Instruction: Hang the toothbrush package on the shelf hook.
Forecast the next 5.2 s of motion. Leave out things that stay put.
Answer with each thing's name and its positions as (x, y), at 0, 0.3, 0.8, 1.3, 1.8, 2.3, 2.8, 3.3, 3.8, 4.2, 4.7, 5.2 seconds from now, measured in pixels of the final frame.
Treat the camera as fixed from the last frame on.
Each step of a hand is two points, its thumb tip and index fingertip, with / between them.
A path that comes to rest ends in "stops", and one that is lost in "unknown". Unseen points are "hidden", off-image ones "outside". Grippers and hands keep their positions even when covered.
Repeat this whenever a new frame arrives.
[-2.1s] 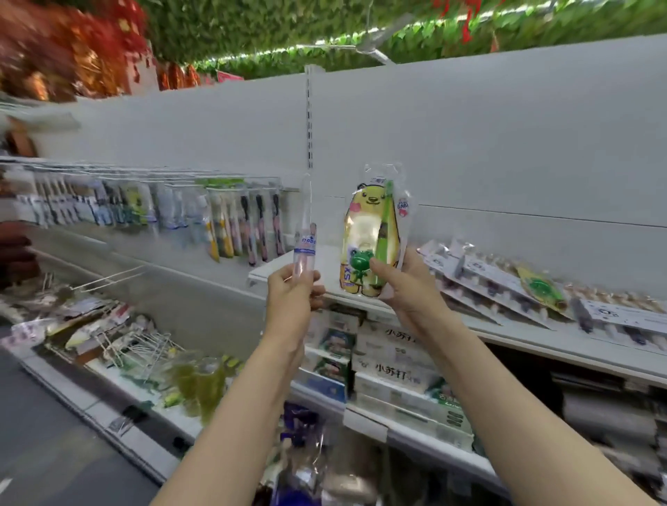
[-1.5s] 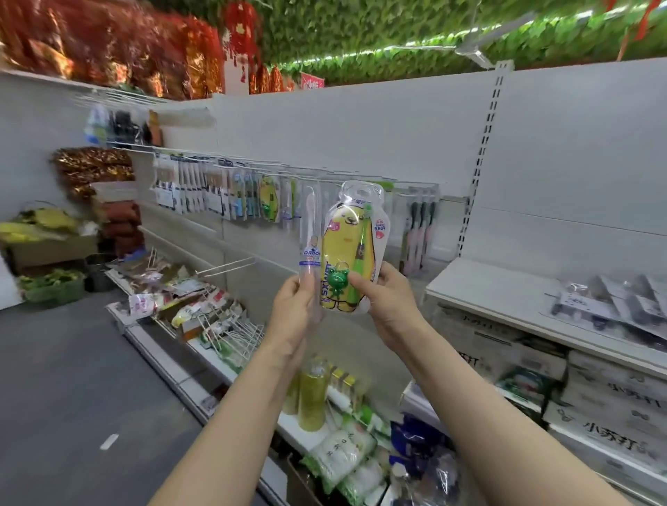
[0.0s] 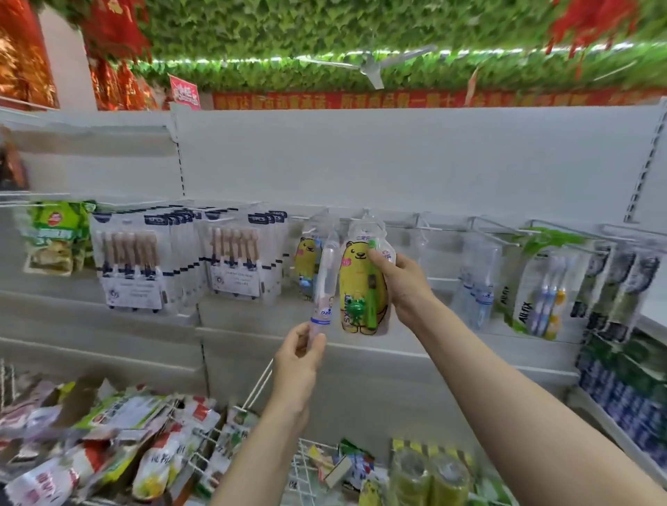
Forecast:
yellow bear toothbrush pack: (366, 278) (359, 290) (360, 272) (359, 276) (362, 267) (359, 262) stops
toothbrush in clear tube: (325, 289) (321, 287) (328, 275) (326, 276) (327, 276) (325, 271) (309, 280) (298, 286) (339, 305) (409, 306) (419, 296) (421, 287)
left hand: (322, 334)/(320, 325) (325, 325)/(322, 315) (330, 306)/(327, 298) (332, 307)/(329, 298) (332, 304)/(328, 294) (328, 301)/(325, 291) (311, 309)/(314, 300) (296, 309)/(301, 304) (334, 331)/(340, 324) (403, 328)/(405, 321) (424, 319)/(418, 311) (423, 312)/(419, 302)
right hand: (367, 254)/(367, 257) (361, 268)/(361, 267) (365, 257)/(362, 252) (368, 255)/(363, 254) (367, 250)/(367, 252) (370, 246)/(382, 248) (313, 258)/(313, 256) (299, 260)/(304, 264) (345, 273)/(350, 280) (412, 270)/(419, 274) (419, 264)/(423, 268) (421, 262)/(427, 264)

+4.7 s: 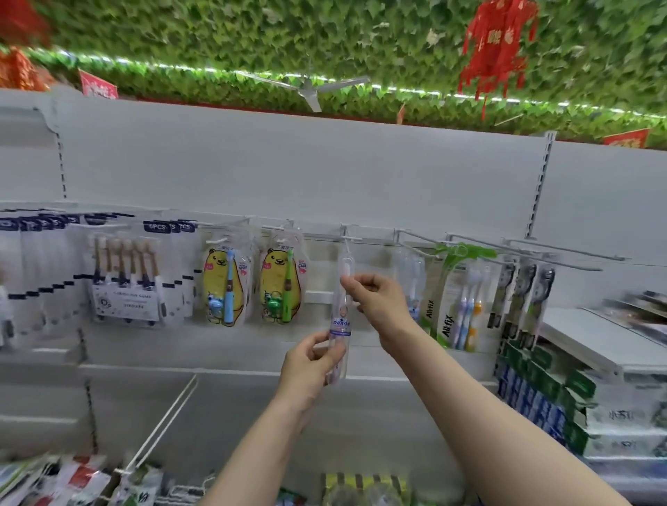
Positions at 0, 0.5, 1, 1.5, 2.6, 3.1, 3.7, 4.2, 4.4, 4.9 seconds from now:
toothbrush in clear tube: (341, 313) (345, 302) (341, 301) (345, 296) stops
left hand: (346, 339)/(340, 330) (348, 331)/(344, 320) (344, 331)/(342, 317) (363, 374)/(340, 364) outside outside outside outside outside outside
right hand: (341, 277)/(346, 282) (345, 276)/(352, 278) (343, 280)/(351, 280) (389, 314)/(397, 312) outside outside outside outside outside outside

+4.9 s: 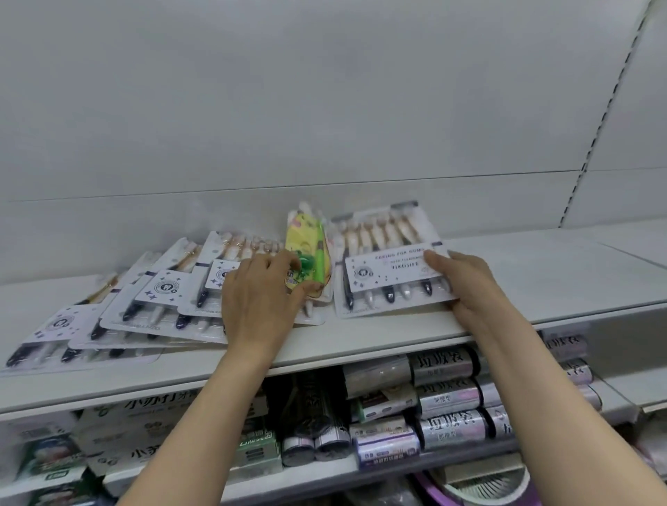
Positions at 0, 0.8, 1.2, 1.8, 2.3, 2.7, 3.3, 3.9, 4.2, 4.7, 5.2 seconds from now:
yellow bear toothbrush pack: (308, 250) (303, 264) (298, 261) (250, 252) outside hidden hidden hidden hidden hidden hidden
six-piece toothbrush pack: (389, 259) (397, 228) (399, 224) (437, 202) outside hidden hidden hidden hidden hidden hidden
left hand: (314, 280)/(295, 266) (306, 273)/(281, 279) (302, 269)/(266, 233) (259, 298)/(229, 286) outside unknown
right hand: (423, 260)/(421, 262) (422, 264)/(434, 250) (421, 264)/(433, 247) (446, 250)/(457, 243) (103, 342)/(126, 325) unknown

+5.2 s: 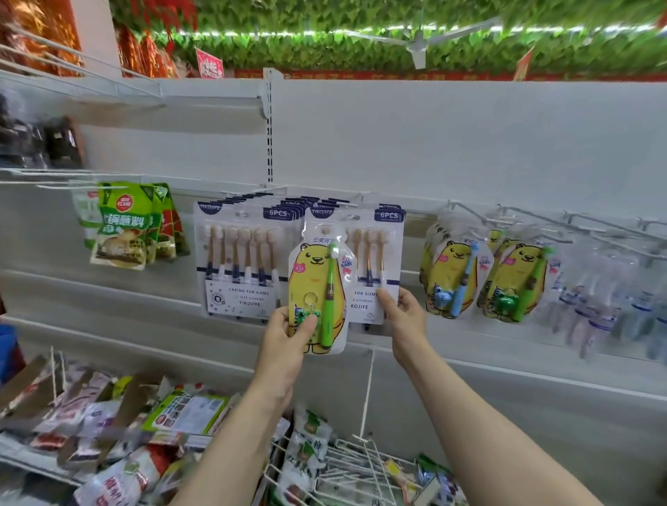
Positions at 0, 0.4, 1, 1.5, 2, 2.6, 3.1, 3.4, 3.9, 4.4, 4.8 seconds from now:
yellow bear toothbrush pack: (320, 289) (362, 297) (513, 318) (560, 304) (544, 293) (535, 289) stops
left hand: (314, 318)/(307, 308) (357, 327)/(349, 317) (504, 349)/(491, 335) (551, 330)/(537, 324) (537, 319)/(524, 315) (524, 317)/(507, 314) (644, 406)/(603, 367) outside outside outside outside
right hand: (378, 293)/(382, 291) (407, 279)/(411, 274) (543, 282)/(536, 280) (591, 262)/(585, 264) (566, 255)/(560, 257) (568, 267)/(560, 277) outside outside unknown

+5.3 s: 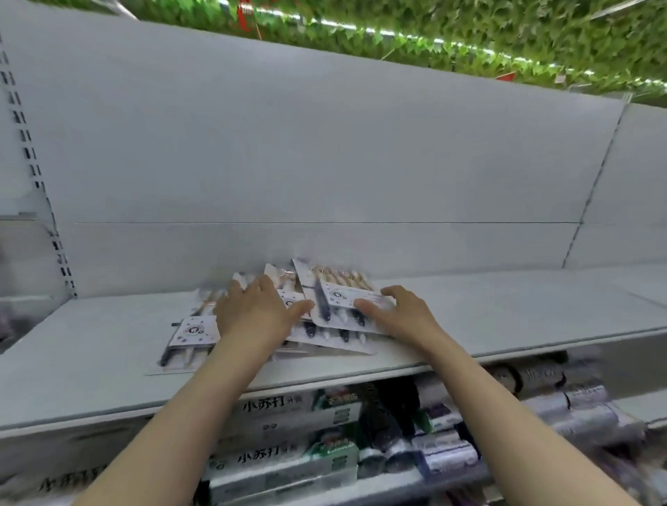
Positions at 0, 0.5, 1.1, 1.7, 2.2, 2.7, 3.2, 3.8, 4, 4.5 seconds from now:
six-piece toothbrush pack: (344, 295) (352, 276) (267, 255) outside hidden hidden hidden hidden hidden hidden
six-piece toothbrush pack: (294, 306) (300, 289) (31, 344) hidden hidden hidden hidden hidden hidden hidden
left hand: (310, 298)/(262, 277) (320, 305)/(251, 239) outside unknown
right hand: (356, 300)/(381, 290) (371, 299)/(398, 276) (308, 283)/(309, 283) unknown

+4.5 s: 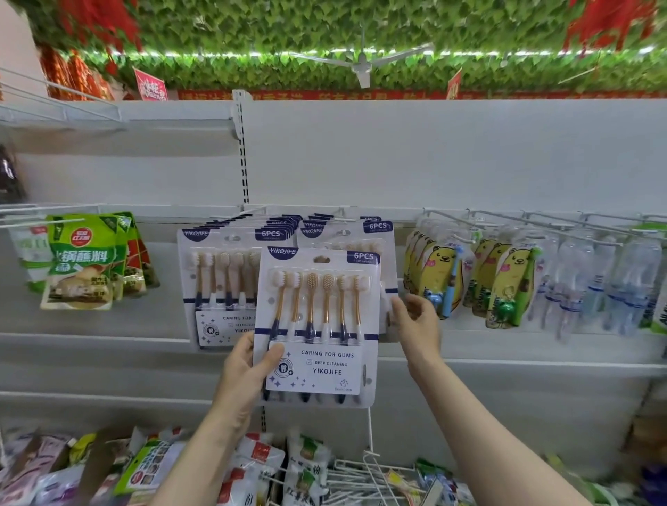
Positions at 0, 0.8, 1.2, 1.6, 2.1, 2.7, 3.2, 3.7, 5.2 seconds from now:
six-piece toothbrush pack: (317, 326) (343, 293) (342, 285) (340, 283) (340, 283) hidden hidden hidden hidden
left hand: (284, 348)/(279, 334) (314, 312)/(309, 305) (315, 306)/(301, 304) (319, 344)/(300, 348) (540, 380)/(508, 333) outside outside outside outside
right hand: (395, 297)/(403, 295) (378, 245)/(387, 243) (375, 248)/(389, 248) (393, 300)/(401, 307) (614, 387)/(611, 362) outside outside outside outside

